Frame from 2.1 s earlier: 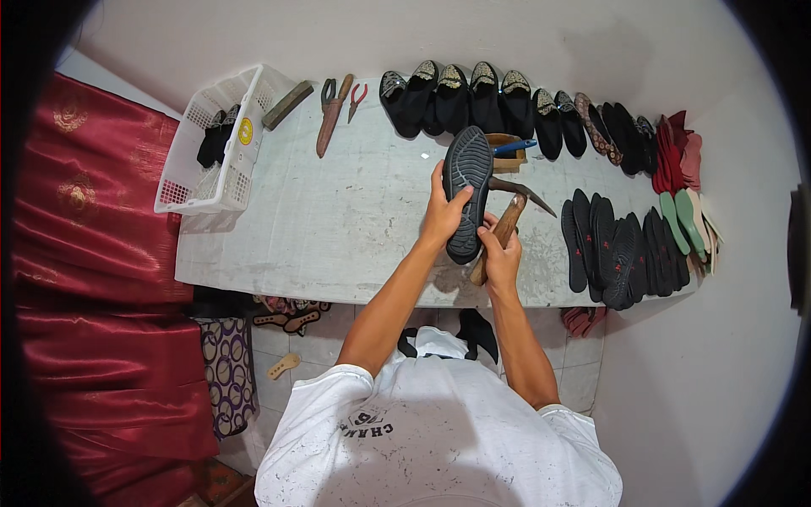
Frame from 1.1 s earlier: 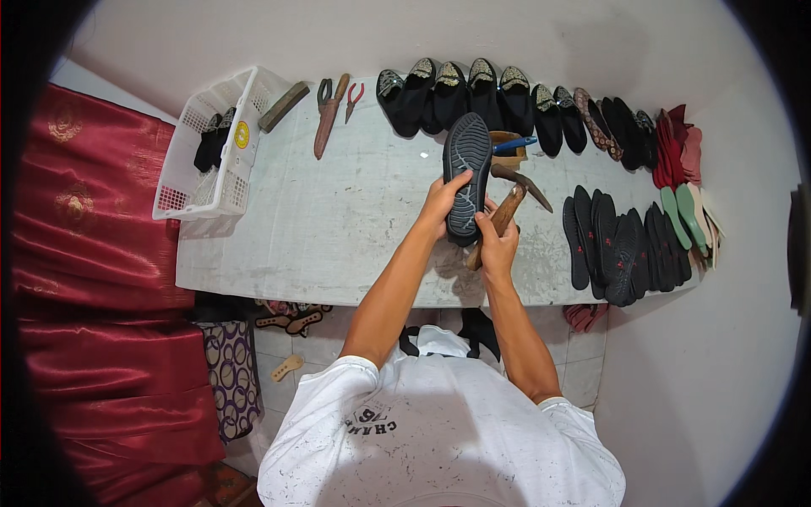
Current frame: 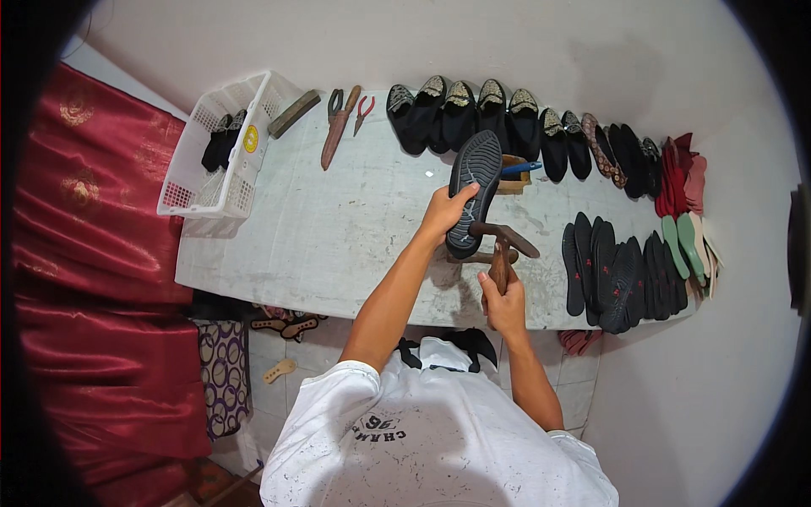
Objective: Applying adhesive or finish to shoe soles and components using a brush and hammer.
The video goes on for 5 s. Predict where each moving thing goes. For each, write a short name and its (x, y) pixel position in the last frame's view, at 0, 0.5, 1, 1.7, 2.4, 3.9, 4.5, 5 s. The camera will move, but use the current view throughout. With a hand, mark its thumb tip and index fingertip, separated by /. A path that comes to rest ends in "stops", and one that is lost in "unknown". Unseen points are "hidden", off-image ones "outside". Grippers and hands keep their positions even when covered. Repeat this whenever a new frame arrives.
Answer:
wooden-handled cobbler's hammer: (501, 264) (507, 267) (524, 251) (494, 273) (516, 261) (487, 273) (491, 264) (485, 269)
left hand: (475, 183)/(477, 194) (478, 184)/(474, 195) (484, 185)/(479, 197) (492, 186)/(484, 191) stops
right hand: (481, 273)/(486, 264) (497, 276)/(492, 282) (506, 266)/(500, 271) (486, 280)/(488, 280) (503, 276)/(497, 285) (475, 283)/(476, 283) (479, 282)/(476, 298) (474, 285)/(469, 296)

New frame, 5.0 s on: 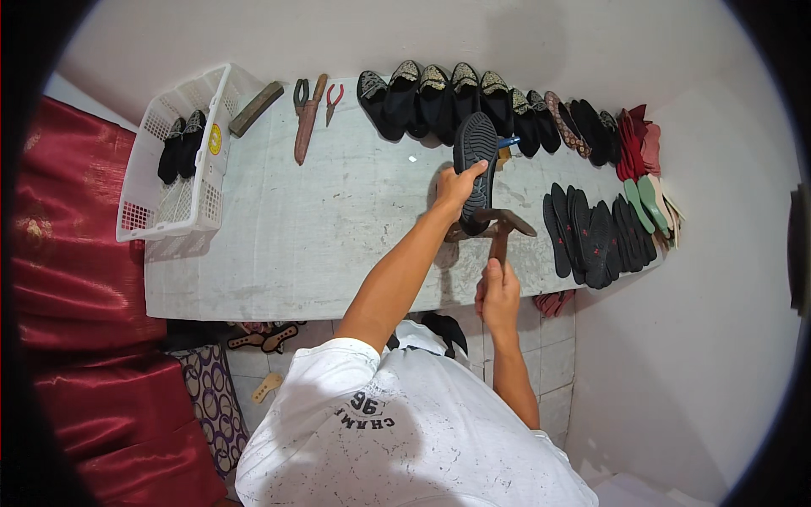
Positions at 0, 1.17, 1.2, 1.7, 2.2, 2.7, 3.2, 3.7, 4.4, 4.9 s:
wooden-handled cobbler's hammer: (498, 247) (526, 233) (527, 238) (498, 224) (512, 227) (497, 213) (525, 205) (541, 184) (498, 187) (496, 183)
left hand: (484, 166)/(480, 177) (486, 164)/(484, 175) (487, 165)/(485, 174) (482, 164)/(482, 175) (486, 210)/(477, 189) (483, 210)/(475, 182) (480, 213)/(473, 185) unknown
right hand: (491, 263)/(484, 275) (515, 248)/(499, 255) (510, 249)/(498, 252) (490, 237)/(482, 251) (518, 228)/(498, 250) (495, 225)/(494, 229) (521, 221)/(511, 216) (535, 204)/(519, 209) (501, 198)/(498, 201) (504, 192)/(493, 203)

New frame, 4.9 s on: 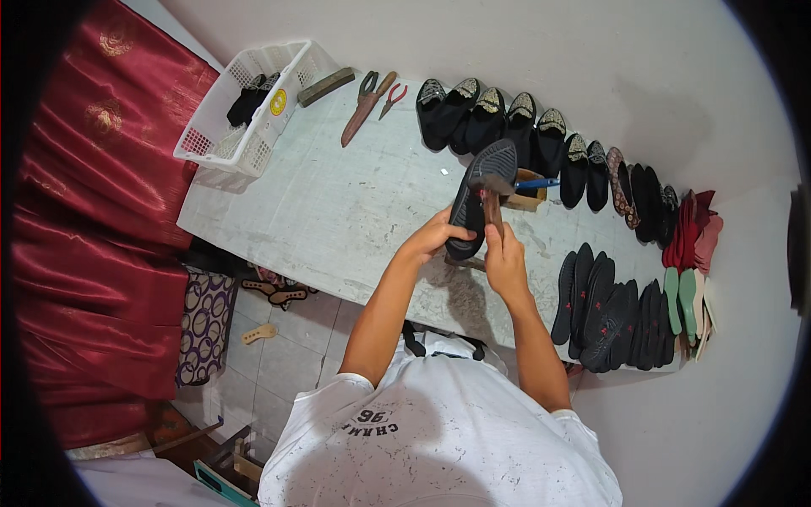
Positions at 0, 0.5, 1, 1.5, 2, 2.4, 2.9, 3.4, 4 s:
wooden-handled cobbler's hammer: (493, 212) (486, 215) (525, 223) (527, 233) (537, 242) (513, 238) (511, 247) (517, 249) (503, 236)
right hand: (495, 222)/(487, 233) (483, 232)/(485, 236) (518, 240)/(508, 249) (517, 245)/(503, 247) (527, 258)/(511, 263) (508, 259)/(500, 272) (505, 267)/(498, 276) (513, 264)/(502, 276) (500, 261)/(498, 272)

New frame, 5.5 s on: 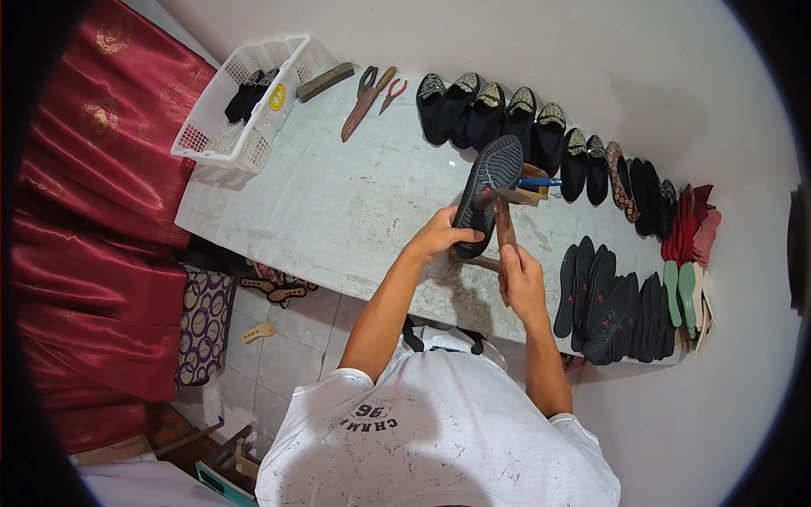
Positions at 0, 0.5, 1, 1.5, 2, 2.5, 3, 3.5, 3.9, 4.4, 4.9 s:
black loafer with gold embroidered toe: (487, 195) (488, 195) (485, 194) (484, 197) (482, 197) (478, 199) (476, 204) (474, 206) (470, 199) (478, 154) (526, 204)
wooden-handled cobbler's hammer: (504, 227) (505, 238) (534, 272) (517, 277) stops
left hand: (481, 240)/(483, 223) (481, 240)/(482, 223) (478, 237)/(477, 220) (478, 240)/(465, 214) (467, 185)/(455, 173) (505, 142)/(503, 137) (512, 155)/(511, 155) (506, 160)/(503, 164) (493, 152)/(492, 160) (505, 85)/(505, 94) (576, 128)/(577, 138)
right hand: (504, 252)/(498, 268) (503, 257)/(497, 272) (524, 285)/(533, 289) (511, 294)/(523, 290) (483, 260)/(503, 236) (461, 250)/(478, 240) (460, 249)/(470, 247) (464, 249)/(474, 253) (475, 227)/(480, 235) (478, 213)/(471, 189) (508, 213)/(470, 209)

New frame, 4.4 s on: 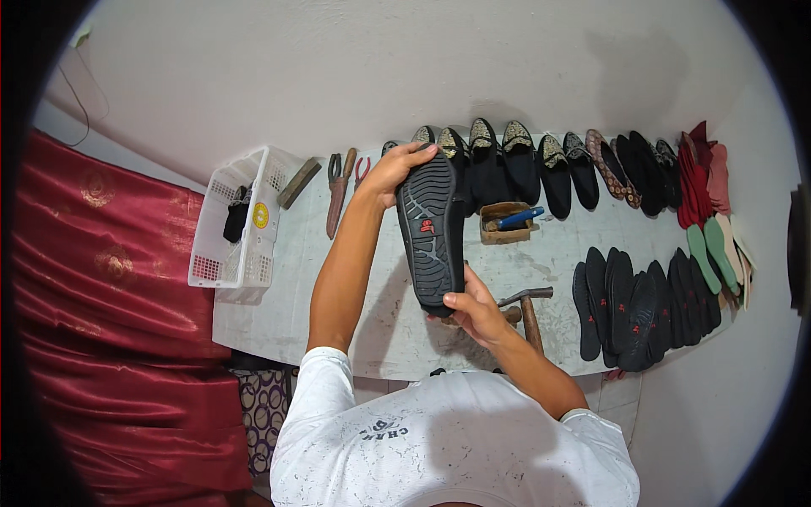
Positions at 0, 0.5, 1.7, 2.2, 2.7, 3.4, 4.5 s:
black loafer with gold embroidered toe: (432, 231) (481, 275) (327, 344) (272, 354) (229, 287) (247, 263) (259, 277)
left hand: (434, 146)/(441, 152) (508, 171)/(518, 176) (279, 314)/(273, 310) (234, 341)/(228, 332) (205, 278)/(202, 269) (222, 261)/(222, 250) (233, 273)/(235, 269)
right hand: (445, 293)/(439, 265) (471, 286)/(427, 300) (358, 364)/(352, 356) (300, 366)/(299, 354) (240, 287)/(248, 279) (258, 256)/(262, 250) (270, 271)/(273, 269)

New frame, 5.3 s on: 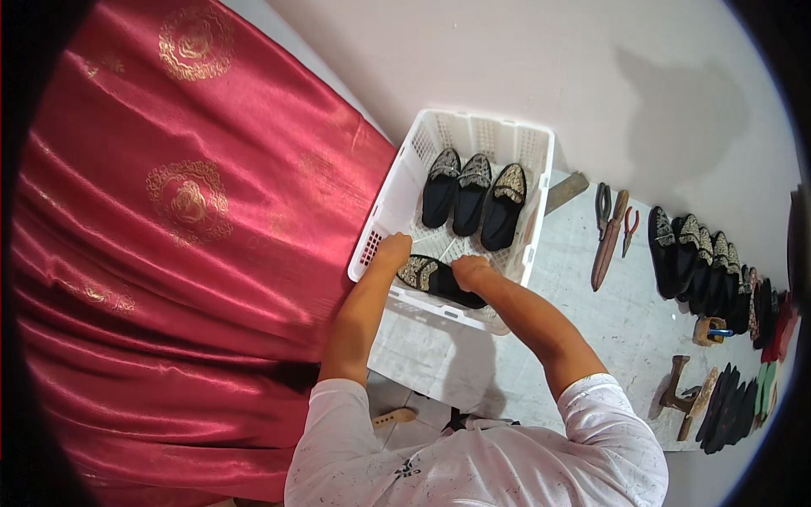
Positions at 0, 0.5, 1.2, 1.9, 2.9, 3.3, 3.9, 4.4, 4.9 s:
black loafer with gold sequined toe: (684, 251) (684, 251) (684, 251) (684, 251) (684, 251) (733, 317) (719, 350) (707, 362) (702, 359)
left hand: (400, 253)/(401, 248) (477, 286)/(482, 271) (596, 392)/(604, 379) (659, 383)/(661, 373) (683, 279)/(681, 272) (721, 357)/(727, 351) (736, 363)/(745, 340) (725, 365)/(736, 349) (721, 356)/(729, 343)
right hand: (464, 278)/(459, 272) (525, 312)/(524, 304) (639, 415)/(638, 411) (702, 418)/(702, 414) (714, 345)/(711, 343) (739, 348)/(739, 326) (725, 387)/(730, 355) (720, 394)/(720, 368) (727, 394)/(719, 375)

